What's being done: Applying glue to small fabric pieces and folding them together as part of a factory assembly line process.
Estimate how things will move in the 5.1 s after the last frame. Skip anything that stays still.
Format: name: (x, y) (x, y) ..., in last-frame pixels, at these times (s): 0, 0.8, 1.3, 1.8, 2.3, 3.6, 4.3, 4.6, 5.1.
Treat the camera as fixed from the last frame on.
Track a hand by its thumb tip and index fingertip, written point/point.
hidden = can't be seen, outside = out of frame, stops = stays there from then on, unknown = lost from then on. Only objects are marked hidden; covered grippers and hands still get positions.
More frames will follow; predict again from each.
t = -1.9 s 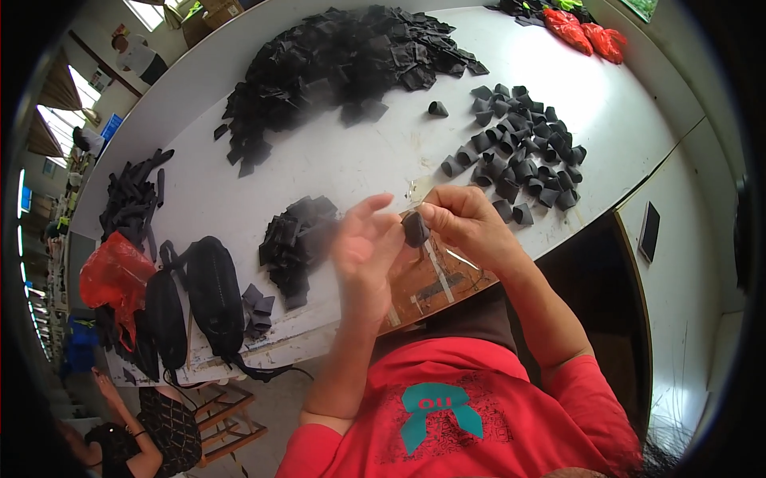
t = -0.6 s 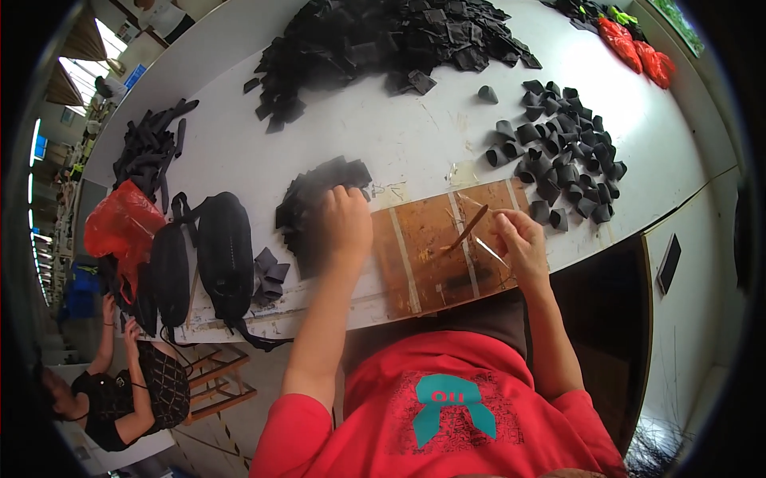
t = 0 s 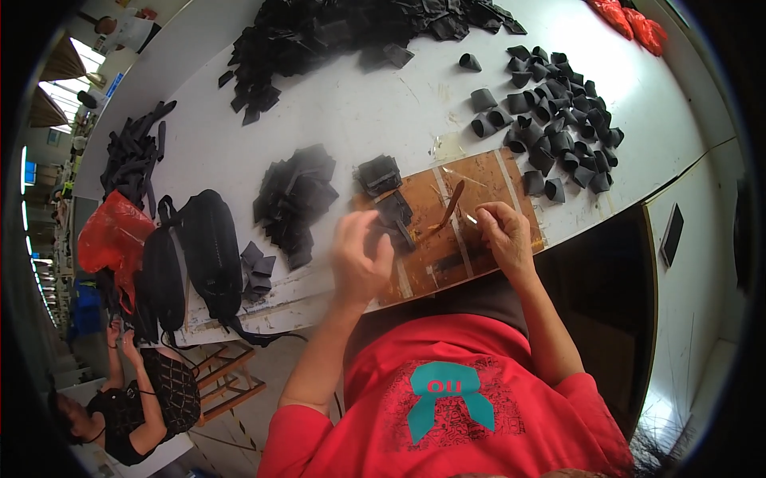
black fabric pocket piece: hidden (395, 243) (406, 237) (417, 250) (425, 244) (443, 190) (448, 193) (446, 191) (439, 195)
left hand: (384, 231)/(376, 212) (384, 237)/(385, 217) (375, 233)/(369, 214) (404, 250)/(404, 247) (415, 252)/(413, 249) (418, 183)/(412, 151) (448, 190)/(450, 178) (432, 190)/(430, 172) (389, 197)/(402, 181)
right hand: (480, 214)/(479, 213) (417, 251)/(420, 240) (420, 230)/(419, 230) (426, 238)/(419, 249) (432, 258)/(437, 252) (454, 170)/(456, 191) (442, 206)/(458, 194) (446, 207)/(447, 190) (472, 210)/(466, 193)

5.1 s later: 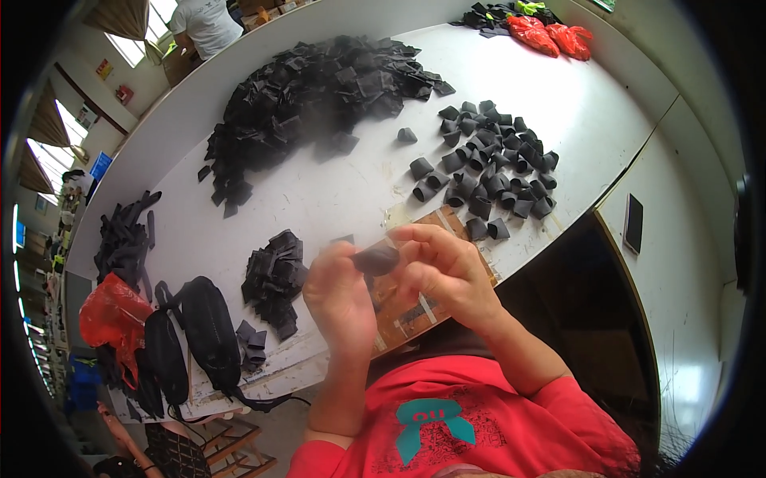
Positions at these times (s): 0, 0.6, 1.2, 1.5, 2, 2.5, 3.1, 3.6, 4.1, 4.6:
black fabric pocket piece: (376, 259) (379, 257) (369, 264) (444, 167) (438, 191) stops
black fabric pocket piece: (343, 240) (343, 240) (343, 240) (343, 240) (341, 242) (380, 282) (385, 292) (376, 259) (389, 261) (368, 260)
left hand: (338, 267)/(346, 254) (370, 258)/(372, 239) (371, 260)/(374, 251) (349, 236)/(335, 234) (341, 243)/(342, 245) (376, 290)/(370, 289) (364, 295)/(363, 290) (353, 252)/(358, 236) (366, 251)/(354, 225) (342, 266)/(343, 253)
right hand: (402, 266)/(396, 254) (391, 270)/(397, 258) (387, 268)/(391, 257) (451, 181)/(451, 188) (406, 284)/(407, 281) (391, 293)/(392, 283) (388, 287)/(397, 304) (376, 238)/(391, 264) (383, 239)/(393, 249) (390, 263)/(382, 253)

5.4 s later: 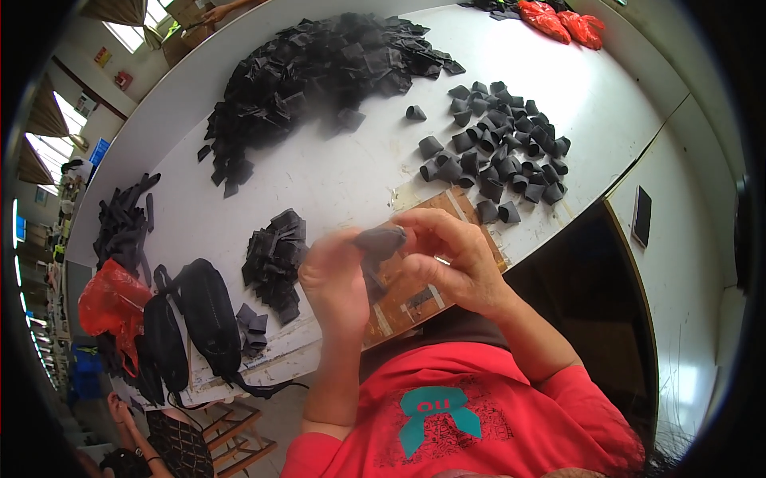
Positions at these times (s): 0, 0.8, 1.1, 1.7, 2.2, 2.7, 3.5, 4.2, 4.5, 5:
black fabric pocket piece: (381, 241) (383, 240) (376, 241) (403, 238) (418, 235) (408, 285) hidden hidden hidden hidden
left hand: (352, 250)/(351, 236) (384, 243)/(383, 229) (367, 246)/(371, 234) (382, 244)/(380, 240) (383, 275)/(375, 247) (391, 294)/(383, 290) (349, 253)/(341, 249) (391, 294)/(390, 291) (409, 304)/(412, 298) (406, 305)/(409, 298)
right hand: (404, 255)/(402, 236) (397, 253)/(392, 234) (403, 260)/(398, 223) (400, 251)/(408, 243) (421, 257)/(413, 267) (416, 300)/(429, 284) (478, 181)/(481, 173) (407, 293)/(400, 294) (426, 285)/(418, 290) (425, 287)/(419, 291)

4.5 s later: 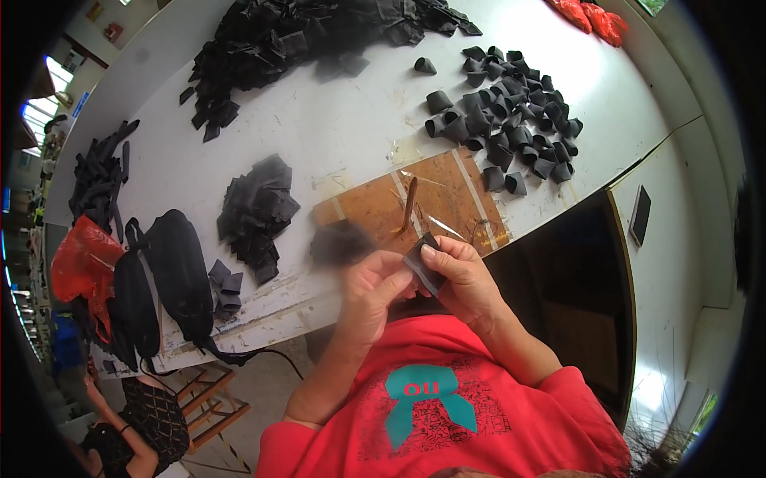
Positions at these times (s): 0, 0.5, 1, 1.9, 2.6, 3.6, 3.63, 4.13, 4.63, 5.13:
black fabric pocket piece: (425, 263) (422, 264) (418, 268) (412, 263) (405, 251) (393, 197) (387, 194) (385, 191) (392, 182) (494, 177)
left hand: (406, 269)/(409, 263) (402, 269)/(405, 262) (397, 270)/(399, 264) (397, 265)/(394, 249) (374, 233)/(374, 206) (377, 190)/(376, 171) (356, 184)/(356, 173) (385, 197)/(384, 176) (353, 195)/(350, 181) (310, 238)/(307, 232)
right hand: (427, 249)/(417, 254) (424, 251)/(417, 255) (419, 250)/(414, 257) (422, 256)/(422, 250) (426, 204)/(426, 235) (404, 221)/(416, 183) (400, 219)/(415, 181) (413, 205)/(419, 191) (427, 177)/(435, 168) (495, 180)/(498, 182)

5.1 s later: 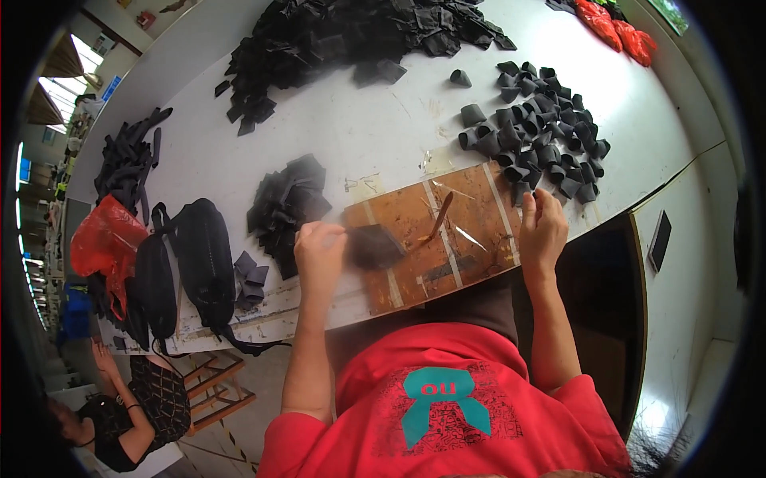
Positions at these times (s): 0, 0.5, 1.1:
left hand: (340, 238)/(337, 231) (392, 251)/(389, 241) (413, 257)/(415, 255)
right hand: (523, 196)/(525, 199) (417, 269)/(433, 263) (430, 280)/(446, 256)

